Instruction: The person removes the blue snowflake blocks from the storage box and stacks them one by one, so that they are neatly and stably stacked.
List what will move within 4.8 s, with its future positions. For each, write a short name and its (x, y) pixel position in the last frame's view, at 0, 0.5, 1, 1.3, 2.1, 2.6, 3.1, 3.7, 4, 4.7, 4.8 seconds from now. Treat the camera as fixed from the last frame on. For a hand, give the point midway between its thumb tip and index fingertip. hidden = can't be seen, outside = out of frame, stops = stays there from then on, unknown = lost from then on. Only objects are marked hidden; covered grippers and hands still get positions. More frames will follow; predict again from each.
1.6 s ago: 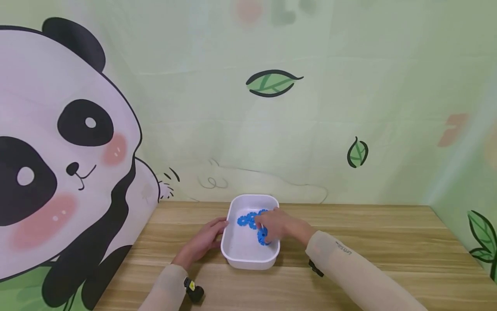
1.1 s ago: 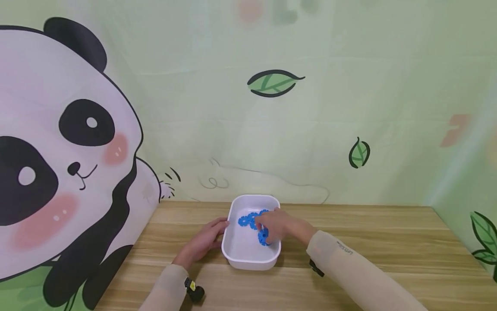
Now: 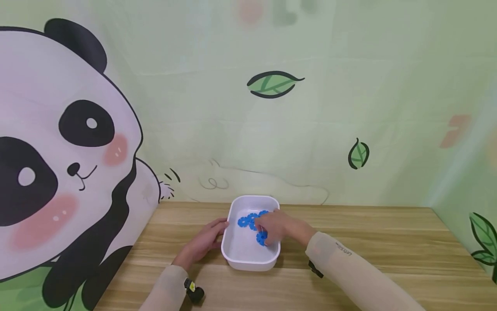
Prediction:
blue snowflake block: (262, 234) (263, 234) (259, 232) (265, 220) (315, 227) (306, 231) (305, 233) (305, 233) (306, 233) (305, 237) (305, 237)
right hand: (259, 233) (259, 232) (255, 227) (260, 217) (307, 223) (299, 226) (298, 228) (298, 228) (298, 228) (268, 219) (264, 223)

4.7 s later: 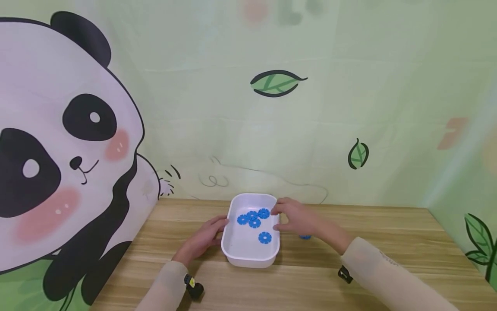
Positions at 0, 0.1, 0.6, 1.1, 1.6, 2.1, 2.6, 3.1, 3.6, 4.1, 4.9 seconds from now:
blue snowflake block: (265, 238) (265, 238) (265, 238) (265, 238) (264, 238) (263, 234) (268, 217) (301, 218) (305, 228) stops
right hand: (268, 217) (263, 221) (258, 231) (259, 235) (260, 233) (258, 231) (260, 213) (291, 214) (294, 223) (294, 226) (291, 218)

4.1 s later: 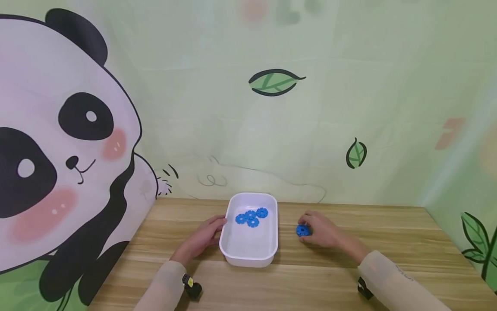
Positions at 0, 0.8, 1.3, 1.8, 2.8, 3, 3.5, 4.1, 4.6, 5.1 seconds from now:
blue snowflake block: (241, 219) (241, 219) (241, 219) (241, 219) (241, 219) (239, 220) (240, 222) (250, 218) (280, 210) (298, 223)
right hand: (292, 226) (289, 217) (254, 209) (238, 210) (240, 215) (238, 215) (237, 218) (247, 215) (274, 208) (291, 218)

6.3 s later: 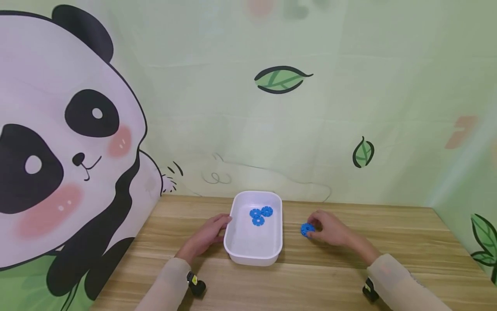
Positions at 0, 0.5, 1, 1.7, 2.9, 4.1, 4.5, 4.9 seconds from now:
right hand: (300, 224) (299, 224) (299, 225) (298, 217) (254, 205) (252, 208) (252, 209) (252, 213)

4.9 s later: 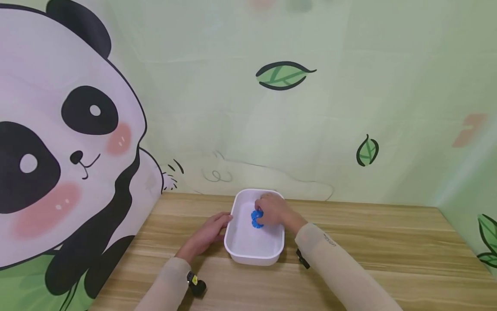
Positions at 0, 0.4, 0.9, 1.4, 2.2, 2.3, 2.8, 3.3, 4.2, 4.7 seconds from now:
blue snowflake block: (256, 215) (256, 212) (260, 205) (289, 207) (309, 225) (309, 226) (310, 228) stops
right hand: (253, 211) (251, 208) (256, 202) (283, 204) (301, 219) (301, 221) (301, 222) (301, 223) (296, 211) (264, 213)

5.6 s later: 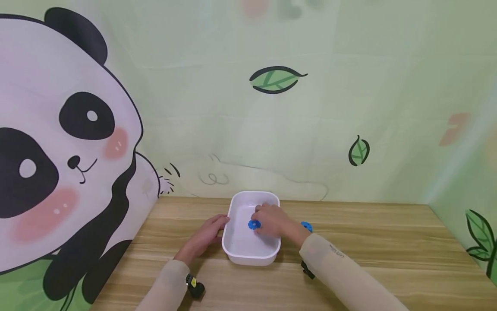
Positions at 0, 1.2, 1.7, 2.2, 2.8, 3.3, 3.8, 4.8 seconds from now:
blue snowflake block: (254, 225) (255, 228) (255, 228) (254, 224) (267, 220) (290, 218) (303, 220) (305, 223)
right hand: (250, 221) (252, 223) (252, 223) (251, 220) (263, 216) (283, 215) (295, 216) (297, 217)

